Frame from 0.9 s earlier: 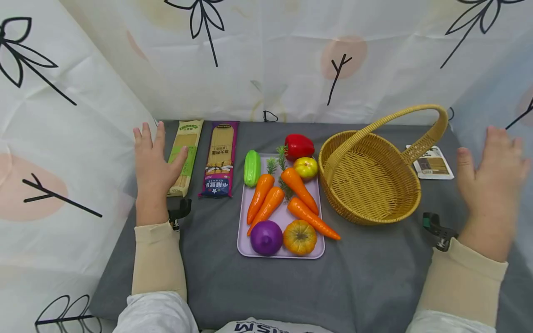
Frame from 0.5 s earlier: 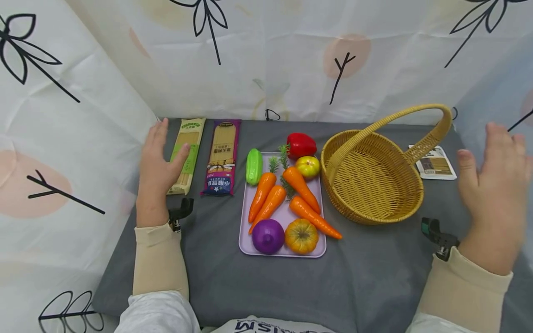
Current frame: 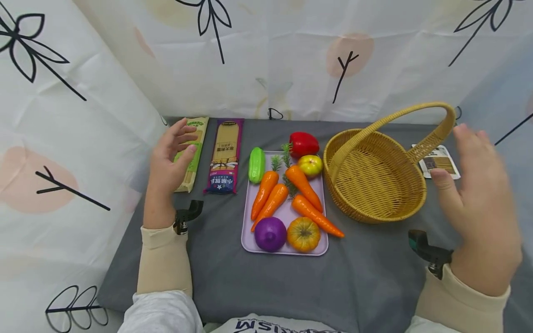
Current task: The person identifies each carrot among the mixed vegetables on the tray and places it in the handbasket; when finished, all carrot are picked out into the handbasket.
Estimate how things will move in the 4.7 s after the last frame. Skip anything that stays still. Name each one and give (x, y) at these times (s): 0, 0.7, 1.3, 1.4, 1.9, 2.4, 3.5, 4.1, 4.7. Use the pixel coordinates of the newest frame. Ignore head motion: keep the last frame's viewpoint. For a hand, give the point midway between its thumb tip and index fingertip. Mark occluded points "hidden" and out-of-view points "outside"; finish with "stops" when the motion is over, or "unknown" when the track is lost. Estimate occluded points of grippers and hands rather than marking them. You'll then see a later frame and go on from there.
left hand: (189, 132) (213, 163) (224, 177) (227, 178) (236, 185) (240, 189) (246, 195) stops
right hand: (449, 149) (401, 175) (388, 203) (386, 205) (363, 211) (342, 224) (328, 229) (329, 228) (334, 228)

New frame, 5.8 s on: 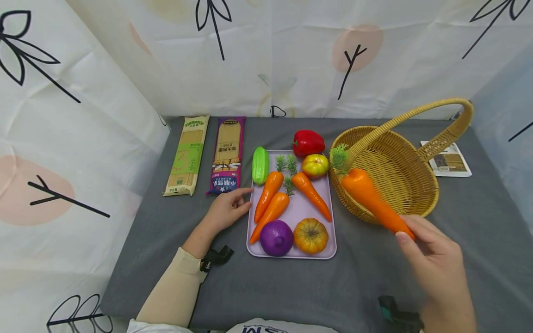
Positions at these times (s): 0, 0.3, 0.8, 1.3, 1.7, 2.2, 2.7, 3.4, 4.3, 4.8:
orange toy carrot: (372, 199) (400, 197) (429, 199) (410, 190) (398, 178) (382, 165) (368, 167) (351, 175) (342, 177) (342, 177)
right hand: (396, 227) (423, 229) (446, 231) (429, 219) (420, 203) (402, 185) (383, 177) (358, 196) (366, 184) (371, 182)

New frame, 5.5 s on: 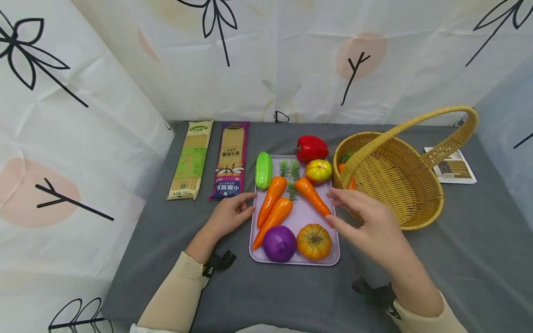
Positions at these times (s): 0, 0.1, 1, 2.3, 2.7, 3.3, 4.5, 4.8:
orange toy carrot: (314, 198) (314, 198) (313, 197) (308, 186) (328, 178) (390, 166) (510, 173) (486, 177)
right hand: (328, 208) (321, 210) (313, 202) (313, 199) (334, 191) (398, 180) (530, 192) (510, 195)

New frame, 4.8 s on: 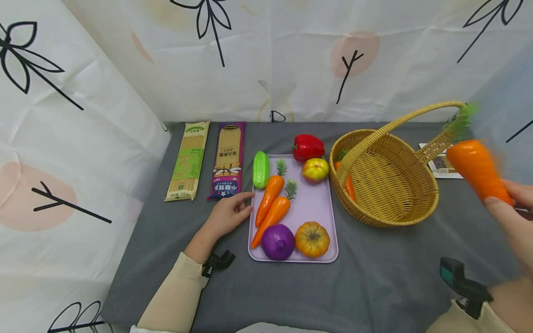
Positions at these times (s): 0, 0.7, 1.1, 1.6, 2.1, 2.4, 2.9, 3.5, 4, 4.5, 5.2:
orange toy carrot: (479, 171) (417, 159) (387, 160) (371, 171) (365, 174) (364, 182) (364, 187) stops
right hand: (503, 189) (429, 174) (398, 172) (379, 179) (373, 185) (368, 191) (367, 194) (385, 178) (383, 185) (363, 184) (307, 194)

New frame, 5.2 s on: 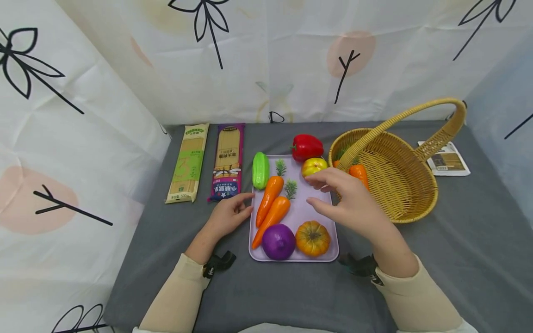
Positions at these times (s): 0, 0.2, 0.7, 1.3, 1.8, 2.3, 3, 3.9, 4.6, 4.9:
orange toy carrot: (273, 217) (273, 217) (273, 217) (271, 216) (271, 215) (279, 203) (330, 185) (423, 165) (392, 160) (390, 161)
right hand: (307, 193) (294, 195) (284, 205) (284, 207) (287, 205) (300, 195) (362, 183) (457, 168) (416, 160) (411, 161)

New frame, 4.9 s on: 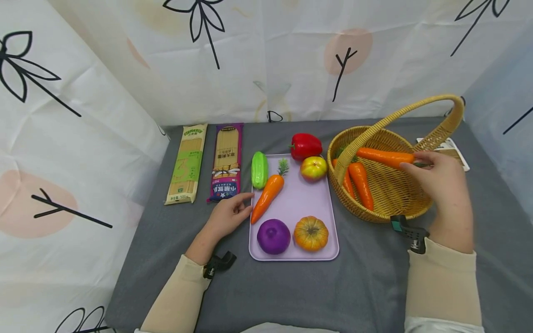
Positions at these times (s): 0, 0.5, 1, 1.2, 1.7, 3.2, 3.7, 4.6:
orange toy carrot: (388, 158) (391, 162) (378, 166) stops
right hand: (409, 158) (410, 168) (404, 168) (412, 161) (431, 149) (296, 183) (285, 183) (280, 191)

